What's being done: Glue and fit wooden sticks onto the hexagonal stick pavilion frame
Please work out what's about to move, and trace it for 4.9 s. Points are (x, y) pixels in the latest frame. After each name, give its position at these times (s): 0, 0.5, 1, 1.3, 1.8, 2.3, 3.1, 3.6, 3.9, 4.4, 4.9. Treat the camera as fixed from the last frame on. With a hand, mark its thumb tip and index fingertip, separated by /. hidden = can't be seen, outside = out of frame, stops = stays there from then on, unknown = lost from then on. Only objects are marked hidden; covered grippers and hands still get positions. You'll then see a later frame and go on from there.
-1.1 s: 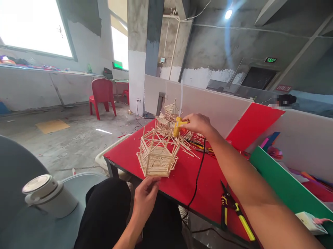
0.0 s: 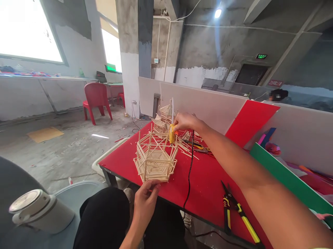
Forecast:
yellow hot glue gun: (172, 133) (204, 137) (193, 174) (188, 177) (189, 181) (179, 186) (161, 189) (156, 188) (158, 188) (158, 185) (162, 181)
left hand: (160, 184)/(161, 184) (158, 184)/(159, 183) (163, 189)/(166, 185) (163, 190)/(167, 186) (162, 191)/(165, 187) (163, 192)/(166, 187) (156, 192)/(158, 188) (154, 192)/(156, 188) (154, 192)/(157, 187) (153, 192)/(155, 188) (146, 185)/(146, 182)
right hand: (175, 131)/(175, 128) (205, 144)/(206, 142) (192, 183)/(191, 178) (189, 185)/(189, 177) (189, 190)/(191, 179) (182, 195)/(183, 183) (168, 197)/(166, 183) (162, 196)/(161, 182) (163, 197)/(163, 182) (163, 195)/(162, 181) (167, 192)/(168, 179)

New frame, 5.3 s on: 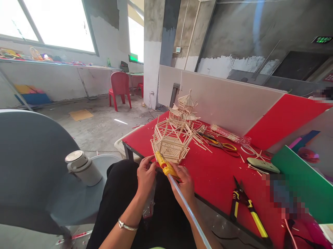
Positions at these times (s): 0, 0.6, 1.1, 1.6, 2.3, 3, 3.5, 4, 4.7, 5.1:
yellow hot glue gun: (165, 165) (176, 163) (182, 167) (190, 167) (190, 163) (195, 162) (206, 161) (206, 160) (200, 164) (194, 168)
left hand: (156, 162)/(156, 157) (158, 165)/(156, 157) (163, 167)/(163, 160) (168, 170)/(171, 163) (166, 165)/(169, 162) (166, 162)/(168, 160) (165, 163)/(168, 161) (170, 165)/(173, 164) stops
right hand: (170, 172)/(169, 162) (175, 170)/(176, 161) (182, 175)/(184, 166) (190, 174)/(189, 169) (191, 169)/(188, 168) (193, 169)/(195, 165) (205, 166)/(208, 166) (206, 164)/(204, 166) (201, 170)/(201, 167) (199, 175)/(199, 166)

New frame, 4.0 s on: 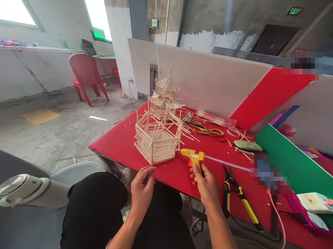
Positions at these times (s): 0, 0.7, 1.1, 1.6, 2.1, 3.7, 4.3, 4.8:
yellow hot glue gun: (194, 157) (188, 163) (182, 170) (182, 165) (193, 157) (193, 152) (194, 153) (187, 165)
left hand: (153, 172)/(156, 170) (156, 172)/(159, 169) (156, 173)/(158, 170) (157, 171)/(159, 169) (156, 171)/(157, 168) (150, 171)/(152, 168) (151, 171)/(153, 167) (150, 171)/(148, 161)
right hand: (195, 164)/(192, 162) (190, 172)/(189, 165) (188, 178)/(187, 166) (189, 173)/(187, 163) (196, 166)/(195, 158) (197, 157)/(191, 159) (197, 158)/(192, 159) (190, 173)/(187, 168)

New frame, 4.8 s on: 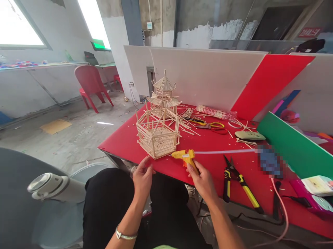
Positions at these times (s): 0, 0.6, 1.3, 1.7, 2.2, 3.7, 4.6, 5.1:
yellow hot glue gun: (186, 157) (170, 165) (152, 164) (165, 163) (194, 165) (189, 167) (174, 163) (176, 164)
hexagonal wooden stick frame: (158, 134) (158, 134) (158, 134) (160, 136) (170, 139) (176, 135) (176, 140) (175, 140)
left hand: (153, 164)/(150, 156) (152, 170)/(155, 162) (133, 150)/(133, 143) (142, 151)/(140, 139) (160, 166)/(154, 148) (170, 153)/(158, 141) (153, 149)/(154, 146) (156, 147)/(152, 134)
right hand: (189, 164)/(187, 160) (173, 173)/(173, 162) (157, 173)/(156, 159) (171, 172)/(171, 160) (193, 175)/(199, 165) (197, 176)/(196, 164) (178, 176)/(179, 161) (178, 174)/(178, 169)

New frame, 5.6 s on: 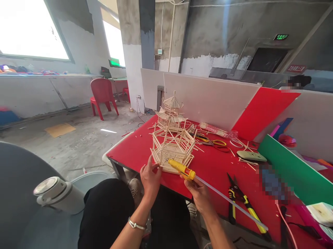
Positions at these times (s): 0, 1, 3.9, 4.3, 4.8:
yellow hot glue gun: (184, 170) (196, 176) hidden (216, 182) (204, 192)
left hand: (159, 167)/(153, 155) (167, 175)/(164, 166) unknown
right hand: (185, 182)/(182, 176) (200, 190)/(198, 178) (269, 194)/(263, 185) (210, 206)/(205, 194) (205, 207)/(199, 206)

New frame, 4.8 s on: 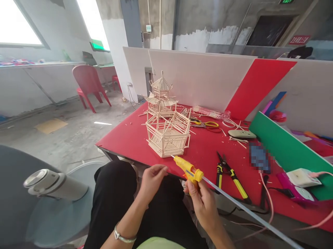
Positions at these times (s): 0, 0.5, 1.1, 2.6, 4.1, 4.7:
yellow hot glue gun: (189, 170) (172, 170) (172, 172) (165, 172) (185, 154) (188, 137)
hexagonal wooden stick frame: (168, 134) (168, 134) (168, 134) (168, 134) (169, 137) (158, 134)
left hand: (170, 168)/(170, 171) (158, 161)/(157, 163) (157, 161)/(157, 163) (156, 162)/(157, 163) (149, 137)/(148, 133) (145, 142)/(146, 142)
right hand: (189, 183)/(185, 183) (175, 181)/(175, 168) (176, 182)/(175, 169) (169, 179)/(169, 167) (184, 165)/(182, 161) (188, 147)/(186, 146)

